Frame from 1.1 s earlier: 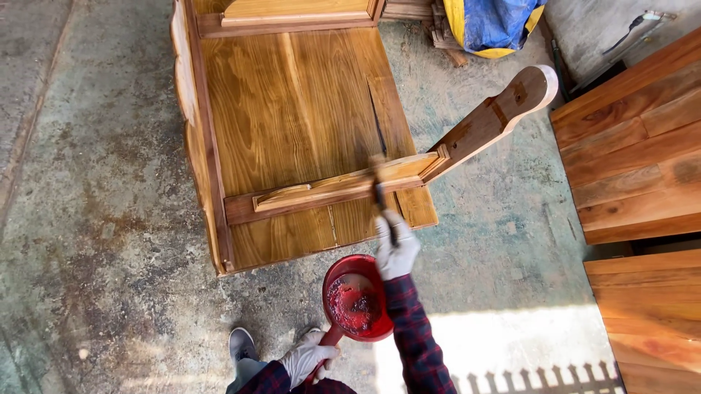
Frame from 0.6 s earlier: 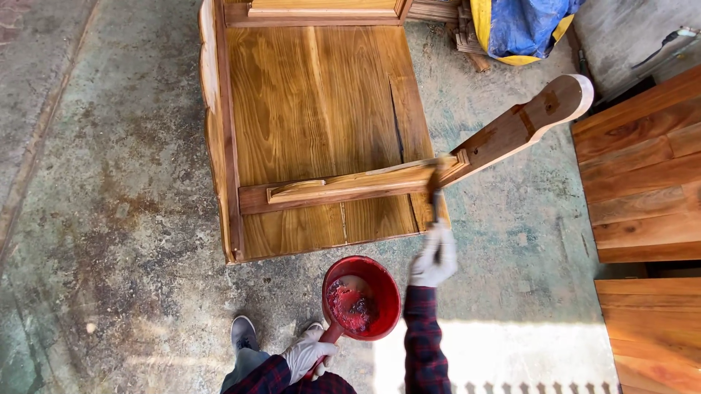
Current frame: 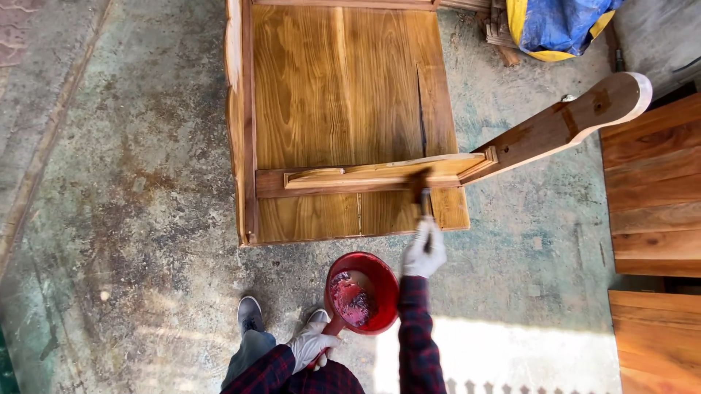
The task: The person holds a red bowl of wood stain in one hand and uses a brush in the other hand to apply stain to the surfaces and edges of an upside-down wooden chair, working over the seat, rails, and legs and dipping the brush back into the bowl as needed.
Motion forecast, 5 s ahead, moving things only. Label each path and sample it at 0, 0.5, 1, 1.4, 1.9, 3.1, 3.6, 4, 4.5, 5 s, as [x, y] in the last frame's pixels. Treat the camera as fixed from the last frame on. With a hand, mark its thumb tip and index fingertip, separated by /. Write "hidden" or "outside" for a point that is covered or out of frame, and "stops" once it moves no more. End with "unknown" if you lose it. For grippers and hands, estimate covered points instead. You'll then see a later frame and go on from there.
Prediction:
red plastic bowl with handle: [361, 294] [365, 291] [372, 284] [340, 279] [334, 303] [351, 297] [344, 296] [359, 294] [347, 293] [317, 295]
paintbrush with black handle: [424, 201] [440, 204] [302, 215] [402, 209] [297, 216] [420, 274] [401, 285] [355, 289] [377, 278] [312, 306]
left hand: [342, 361]/[341, 361] [345, 337]/[343, 338] [341, 333]/[339, 325] [323, 325]/[324, 325] [318, 344]/[316, 345] [327, 334]/[328, 334] [323, 336]/[323, 336] [338, 334]/[337, 334] [329, 333]/[330, 333] [303, 338]/[303, 338]
right hand: [427, 226]/[429, 219] [462, 225]/[454, 227] [343, 230]/[337, 229] [423, 229]/[416, 228] [327, 230]/[324, 232] [415, 315]/[417, 309] [414, 328]/[415, 321] [366, 331]/[370, 325] [391, 317]/[393, 311] [336, 337]/[336, 331]

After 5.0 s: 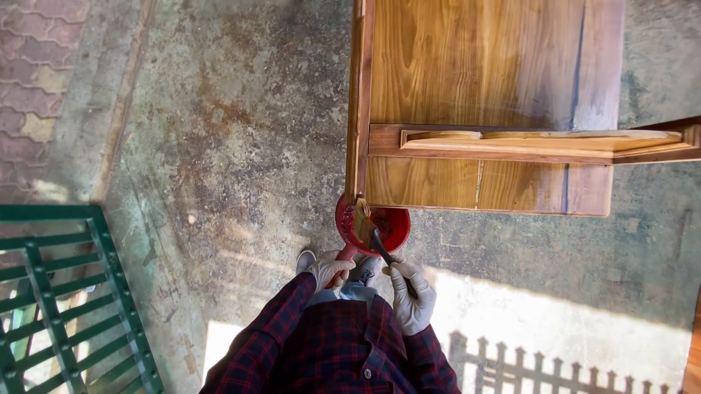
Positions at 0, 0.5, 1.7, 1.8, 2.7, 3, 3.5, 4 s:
red plastic bowl with handle: [373, 227] [376, 229] [376, 220] [374, 225] [430, 244] [455, 253] [425, 239] [399, 230]
paintbrush with black handle: [373, 236] [373, 221] [401, 168] [400, 215] [562, 262] [603, 273] [450, 210] [553, 189]
left hand: [353, 263]/[353, 263] [348, 261]/[346, 262] [367, 261]/[368, 263] [367, 263]/[368, 266] [403, 276]/[401, 277] [422, 284]/[421, 283] [402, 273]/[399, 274] [370, 264]/[370, 263]
right hand: [393, 270]/[393, 265] [395, 249]/[395, 244] [436, 184]/[432, 190] [431, 227]/[426, 229] [576, 297]/[578, 297] [593, 299]/[595, 298] [480, 222]/[479, 221] [564, 225]/[554, 219]

